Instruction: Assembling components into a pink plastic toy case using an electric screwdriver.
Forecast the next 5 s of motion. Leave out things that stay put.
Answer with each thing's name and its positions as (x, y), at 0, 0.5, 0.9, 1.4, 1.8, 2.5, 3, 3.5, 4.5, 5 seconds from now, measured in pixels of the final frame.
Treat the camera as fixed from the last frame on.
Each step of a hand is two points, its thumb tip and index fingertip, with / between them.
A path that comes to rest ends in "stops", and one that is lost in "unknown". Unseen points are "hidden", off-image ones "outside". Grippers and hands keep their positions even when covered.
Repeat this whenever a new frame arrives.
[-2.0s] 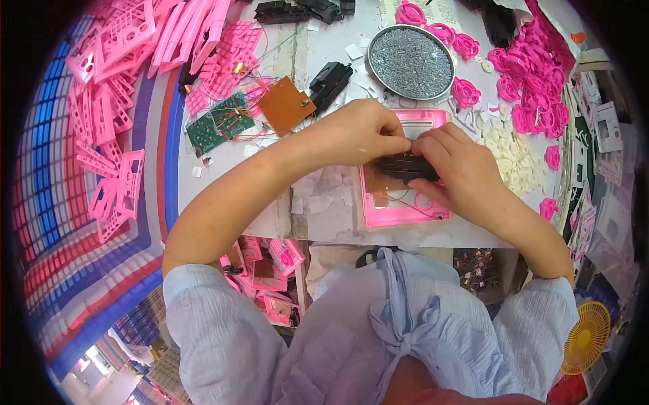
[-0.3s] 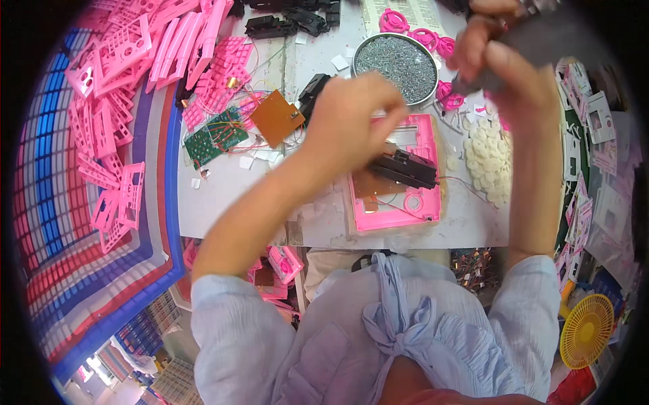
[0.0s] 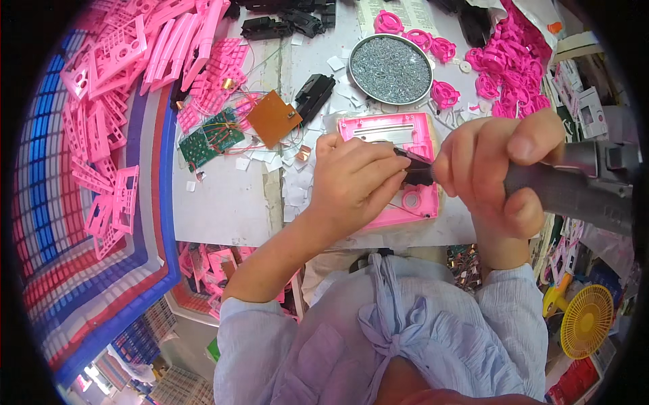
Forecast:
black plastic mechanism: (410, 168) (402, 167) (393, 168) (386, 169) (388, 172) (390, 132) (386, 132) (382, 131) (393, 129) (393, 129)
grey electric screwdriver: (553, 184) (551, 166) (532, 182) (520, 213) (525, 197) (560, 99) (563, 30) (563, 30) (494, 14) (555, 76)
left hand: (396, 178)/(401, 167) (391, 185)/(388, 150) (390, 191)/(386, 156) (390, 185)/(378, 163) (387, 189)/(378, 168) (373, 174)/(347, 139) (378, 174)/(366, 129) (378, 174)/(364, 126) (388, 62)/(372, 63) (410, 102)/(399, 105)
right hand: (521, 214)/(518, 126) (486, 177)/(483, 116) (432, 180)/(434, 135) (395, 190)/(408, 162) (397, 200)/(399, 159) (407, 129)/(402, 121) (413, 151)/(392, 119) (402, 138)/(383, 108) (465, 21)/outside (503, 91)/(486, 40)

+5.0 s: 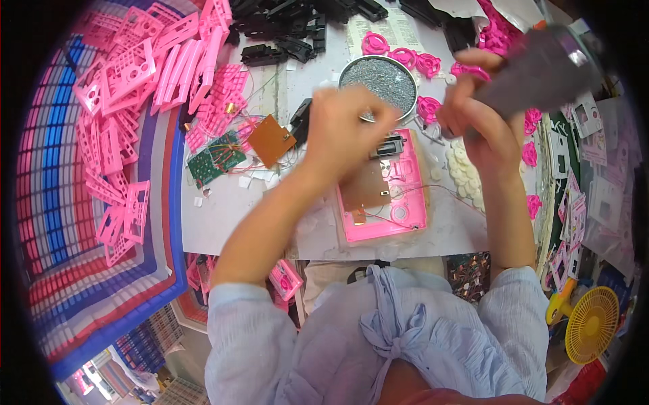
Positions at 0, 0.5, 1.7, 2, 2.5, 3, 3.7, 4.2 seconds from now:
pink toy case panel with circuit board: (379, 185) (379, 185) (376, 184) (257, 294) hidden hidden hidden hidden
black plastic mechanism: (381, 147) (381, 147) (378, 143) (231, 270) hidden hidden hidden hidden
grey electric screwdriver: (527, 76) (544, 192) (434, 39) (493, 12) stops
round magenta knob: hidden hidden hidden (475, 98) (400, 193) (396, 192) (396, 192) hidden
pink toy case panel with grid holes: (136, 211) (136, 211) (136, 211) (136, 211) (136, 211) (136, 211) (142, 178) (365, 190)
left hand: (394, 119)/(384, 123) (398, 196)/(404, 182) (374, 158)/(376, 138) (237, 283)/(227, 266) (365, 238)/(367, 209) (319, 181)/(316, 149) (142, 210)/(145, 206) (335, 202)/(310, 158)
right hand: (469, 100)/(453, 53) (489, 215)/(479, 151) (423, 46)/(391, 31) (468, 93)/(477, 92) (413, 190)/(410, 183) (429, 176)/(426, 165) (448, 228)/(446, 212) (448, 223)/(435, 179)

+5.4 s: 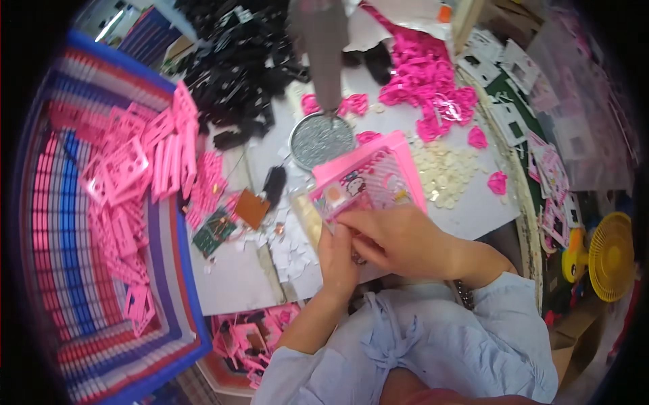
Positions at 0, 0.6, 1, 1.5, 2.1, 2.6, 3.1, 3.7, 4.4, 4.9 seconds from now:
pink toy case panel with grid holes: (370, 182) (329, 213) (333, 219) (333, 223) (319, 225) (306, 219) (318, 206) (321, 193) (340, 223) (342, 224)
cartoon printed face card: (363, 188) (299, 221) (327, 232) (327, 237) (322, 235) (309, 228) (320, 214) (330, 207) hidden hidden
left hand: (337, 222)/(349, 209) (301, 231)/(236, 209) (329, 240)/(276, 205) (332, 243)/(279, 211) (263, 217)/(277, 209) (250, 214)/(264, 212) (280, 225)/(297, 232) (279, 221)/(281, 209) (327, 272)/(326, 261) (335, 260)/(332, 246)
right hand: (352, 244)/(347, 225) (350, 209)/(339, 194) (353, 216)/(334, 202) (348, 246)/(332, 212) (356, 240)/(335, 205) (360, 250)/(343, 218) (366, 236)/(354, 214) (380, 211)/(364, 191) (378, 221)/(353, 182) (382, 222)/(358, 190)

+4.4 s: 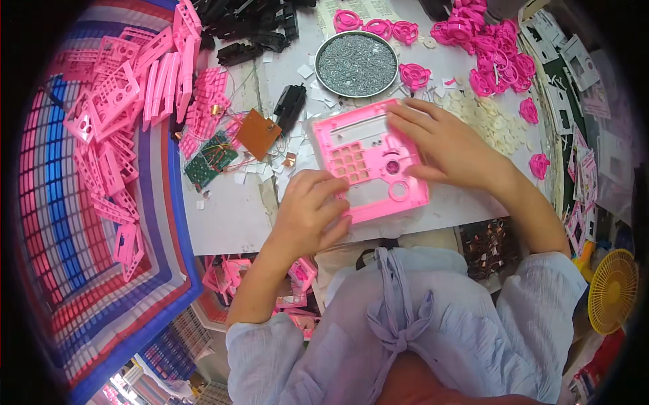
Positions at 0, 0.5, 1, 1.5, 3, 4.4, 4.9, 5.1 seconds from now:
grey electric screwdriver: (516, 1) (516, 1) (516, 1) hidden hidden (474, 145) (486, 91) (526, 49)
small white plastic disc: hidden hidden (435, 144) (406, 190) (390, 168) stops
left hand: (343, 219)/(345, 206) (354, 205)/(355, 189) (380, 203)/(389, 174) (404, 205)/(405, 200) (358, 68)/(354, 69) (387, 182)/(387, 173) (369, 166)/(365, 162) (264, 142)/(256, 147)
right hand: (414, 169)/(394, 116) (417, 171)/(397, 127) (440, 149)/(442, 140) (414, 191)/(410, 181) outside (401, 166)/(414, 143) (428, 134)/(415, 97) (489, 50)/(469, 22)

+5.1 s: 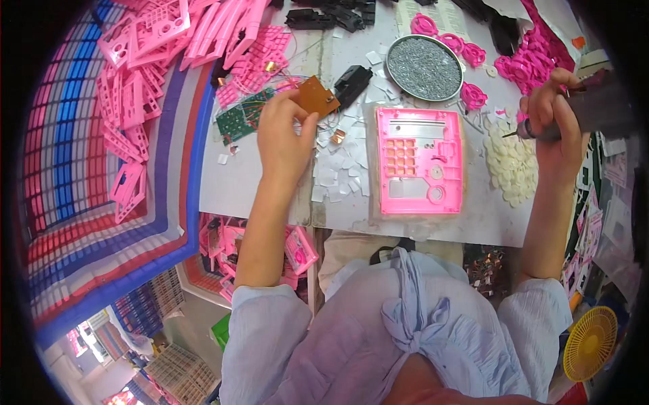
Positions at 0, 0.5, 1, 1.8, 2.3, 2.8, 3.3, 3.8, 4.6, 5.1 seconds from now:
grey electric screwdriver: (583, 109) (579, 76) (588, 89) (595, 62) stops
pink button keypad: hidden hidden (250, 65) (363, 135) (413, 187) (401, 155) stops
brown and green wired circuit board: (315, 98) (315, 98) (315, 98) (315, 98) (315, 98) (315, 98) (303, 90) (285, 85) (288, 112) (345, 150)
left hand: (316, 113)/(307, 115) (423, 75)/(418, 63) (270, 71)/(261, 75) (354, 157)/(358, 146) (364, 200)/(363, 173) (322, 149)/(316, 133) (305, 106)/(299, 98) (276, 94)/(272, 89) (261, 118)/(261, 114) (336, 190)/(305, 162)
right hand: (556, 100)/(545, 71) (544, 66)/(544, 53) (556, 74)/(556, 61) (464, 169)/(495, 129) (416, 186)/(419, 174) (406, 167)/(403, 130) (405, 224)/(398, 159) (409, 184)/(393, 157) (408, 174)/(399, 146) (378, 139)/(363, 137)

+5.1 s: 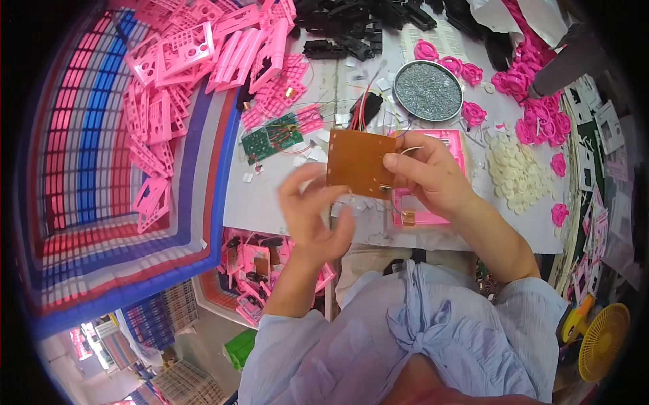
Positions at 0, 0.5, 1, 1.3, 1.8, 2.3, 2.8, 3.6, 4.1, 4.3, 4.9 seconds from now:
brown and green wired circuit board: (361, 164) (340, 176) (351, 174) (335, 170) (380, 220) (417, 235) (421, 222) (414, 172) stops
left hand: (353, 201)/(327, 174) (335, 187)/(348, 170) (331, 181)/(354, 162) (316, 181)/(339, 163) (380, 234)/(388, 217) (415, 245)/(424, 240) (413, 254)/(420, 238) (409, 225)/(409, 191) (415, 228)/(414, 185) (409, 226)/(412, 187) (409, 101)/(404, 94)
right hand: (388, 155)/(376, 154) (400, 200)/(392, 195) (401, 185)/(404, 172) (397, 204)/(393, 181) (498, 252)/(498, 216) (449, 268)/(434, 247) (435, 213)/(423, 198) (414, 163)/(408, 139) (420, 210)/(418, 175) (419, 209)/(415, 172) (409, 208)/(407, 170)

